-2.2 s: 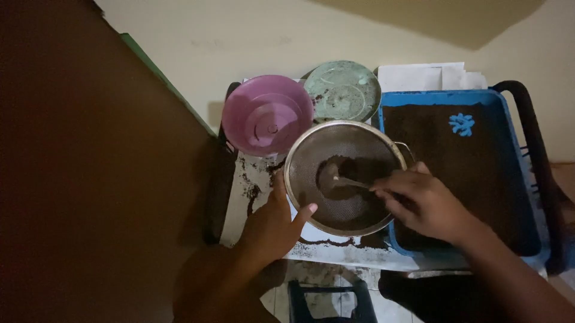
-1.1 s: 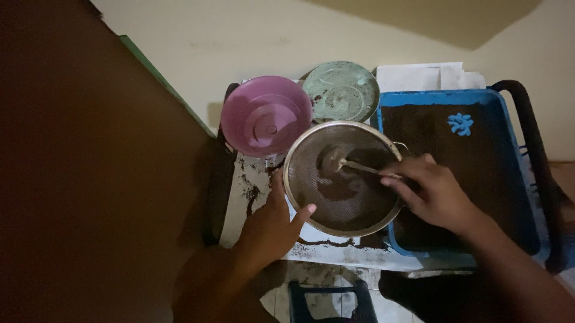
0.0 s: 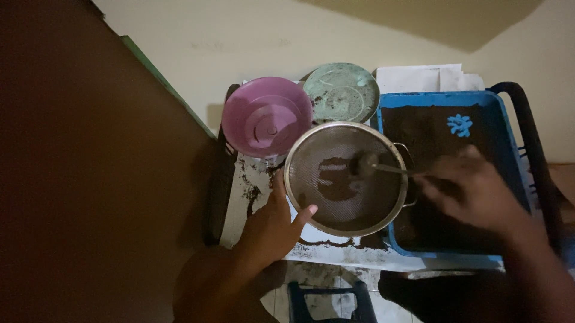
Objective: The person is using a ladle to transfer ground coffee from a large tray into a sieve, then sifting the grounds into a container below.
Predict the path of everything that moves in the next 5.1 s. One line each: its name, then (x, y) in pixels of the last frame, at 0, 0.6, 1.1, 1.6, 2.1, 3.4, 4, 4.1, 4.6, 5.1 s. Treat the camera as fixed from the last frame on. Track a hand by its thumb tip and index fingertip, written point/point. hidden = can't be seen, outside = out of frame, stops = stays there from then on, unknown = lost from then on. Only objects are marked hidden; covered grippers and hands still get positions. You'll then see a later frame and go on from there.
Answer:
metal spoon: (385, 168) (349, 172) (383, 162) (375, 169) (345, 176) (346, 181) (388, 179) (383, 182) (345, 186) (381, 186)
right hand: (426, 192)/(419, 181) (383, 192)/(373, 179) (427, 184)/(417, 177) (417, 190)/(405, 179) (377, 194)/(369, 186) (380, 199)/(370, 190) (435, 198)/(422, 189) (426, 201)/(413, 192) (380, 204)/(371, 193) (429, 202)/(417, 194)

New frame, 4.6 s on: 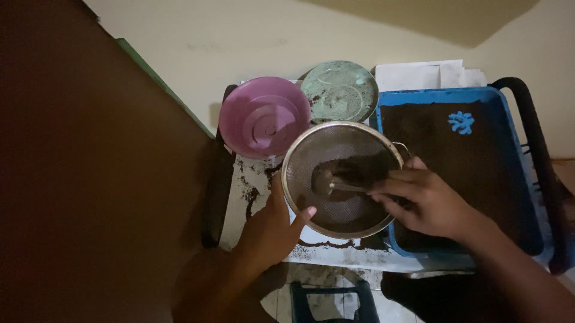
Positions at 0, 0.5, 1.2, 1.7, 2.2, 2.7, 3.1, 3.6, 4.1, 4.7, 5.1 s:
metal spoon: (343, 187) (380, 186) (354, 188) (370, 179) (361, 180) (358, 180) (389, 169) (345, 176) (381, 160) (395, 160) (415, 227)
left hand: (312, 209)/(282, 169) (311, 209)/(280, 171) (312, 209)/(279, 172) (311, 209)/(282, 168) (312, 209)/(281, 170) (311, 208)/(278, 169) (311, 209)/(276, 172) (310, 205)/(271, 175) (308, 203)/(269, 167) (284, 172)/(274, 155) (286, 172)/(278, 160)
right hand: (379, 205)/(369, 194) (429, 202)/(417, 194) (394, 204)/(383, 197) (414, 199)/(400, 186) (395, 200)/(387, 189) (393, 201)/(384, 190) (427, 191)/(421, 180) (380, 197)/(371, 193) (426, 180)/(417, 170) (440, 200)/(439, 192) (450, 268)/(443, 250)

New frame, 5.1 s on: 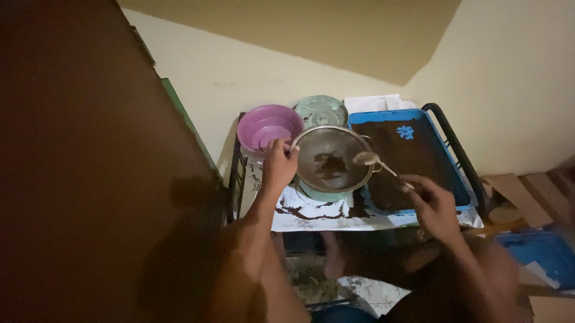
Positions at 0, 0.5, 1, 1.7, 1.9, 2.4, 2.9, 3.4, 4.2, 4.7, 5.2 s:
metal spoon: (383, 166) (363, 162) (358, 144) (369, 157) (366, 165) (371, 174) (377, 175) (375, 165) (359, 135) (345, 143) (363, 155)
left hand: (297, 149)/(290, 144) (299, 151)/(286, 145) (293, 149)/(280, 145) (297, 155)/(281, 147) (291, 161)/(277, 146) (271, 196)/(252, 178) (282, 204)/(269, 188) (308, 187)/(285, 176) (345, 188)/(310, 162) (339, 186)/(314, 183) (340, 186)/(316, 183)
right hand: (407, 187)/(401, 176) (393, 178)/(386, 167) (388, 157)/(381, 150) (393, 174)/(392, 171) (384, 180)/(381, 177) (385, 189)/(381, 185) (389, 195)/(387, 189) (385, 184)/(382, 177) (376, 156)/(371, 152) (356, 166)/(353, 156) (376, 179)/(371, 174)

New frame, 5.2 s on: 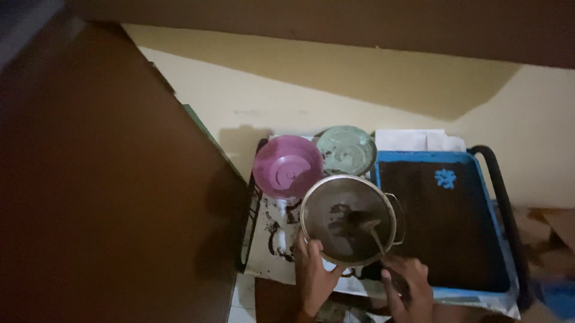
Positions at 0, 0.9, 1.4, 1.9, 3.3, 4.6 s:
metal spoon: (376, 238) (362, 228) (369, 233) (360, 238) (353, 229) (355, 256)
right hand: (385, 274)/(382, 261) (371, 264)/(367, 249) (381, 272)/(376, 257) (374, 278)/(369, 260) (367, 270)/(361, 251) (365, 296)/(364, 280)

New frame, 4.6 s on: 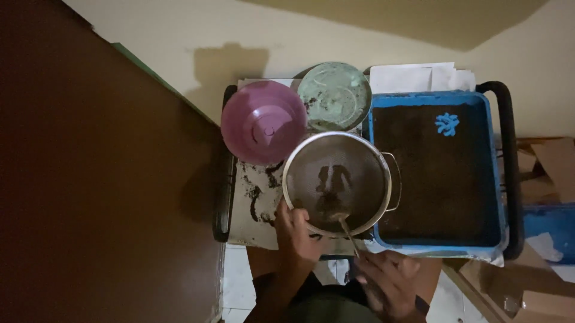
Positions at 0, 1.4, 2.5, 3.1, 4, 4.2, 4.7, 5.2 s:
metal spoon: (347, 231) (344, 196) (340, 201) (346, 226) (349, 232) (349, 208) (359, 220) (359, 223)
right hand: (358, 273)/(357, 257) (355, 229)/(352, 223) (354, 240)/(346, 225) (369, 280)/(357, 255) (367, 270)/(360, 261) (363, 245)/(358, 229) (368, 259)/(367, 243) (372, 266)/(376, 254)

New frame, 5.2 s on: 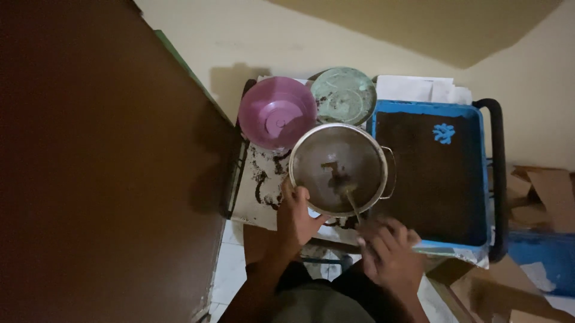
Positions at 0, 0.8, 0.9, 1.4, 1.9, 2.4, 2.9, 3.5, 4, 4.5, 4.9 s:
metal spoon: (352, 203) (344, 186) (349, 183) (353, 173) (350, 180) (359, 174) (350, 176) (361, 171) (364, 167) (363, 166) (357, 175)
right hand: (361, 243)/(365, 232) (358, 215)/(356, 208) (366, 220)/(362, 209) (365, 205)/(362, 192) (373, 209)/(365, 198) (374, 213)/(373, 199) (369, 201)/(362, 191) (378, 208)/(375, 195) (379, 215)/(376, 194) (378, 213)/(376, 194) (373, 218)/(370, 201)

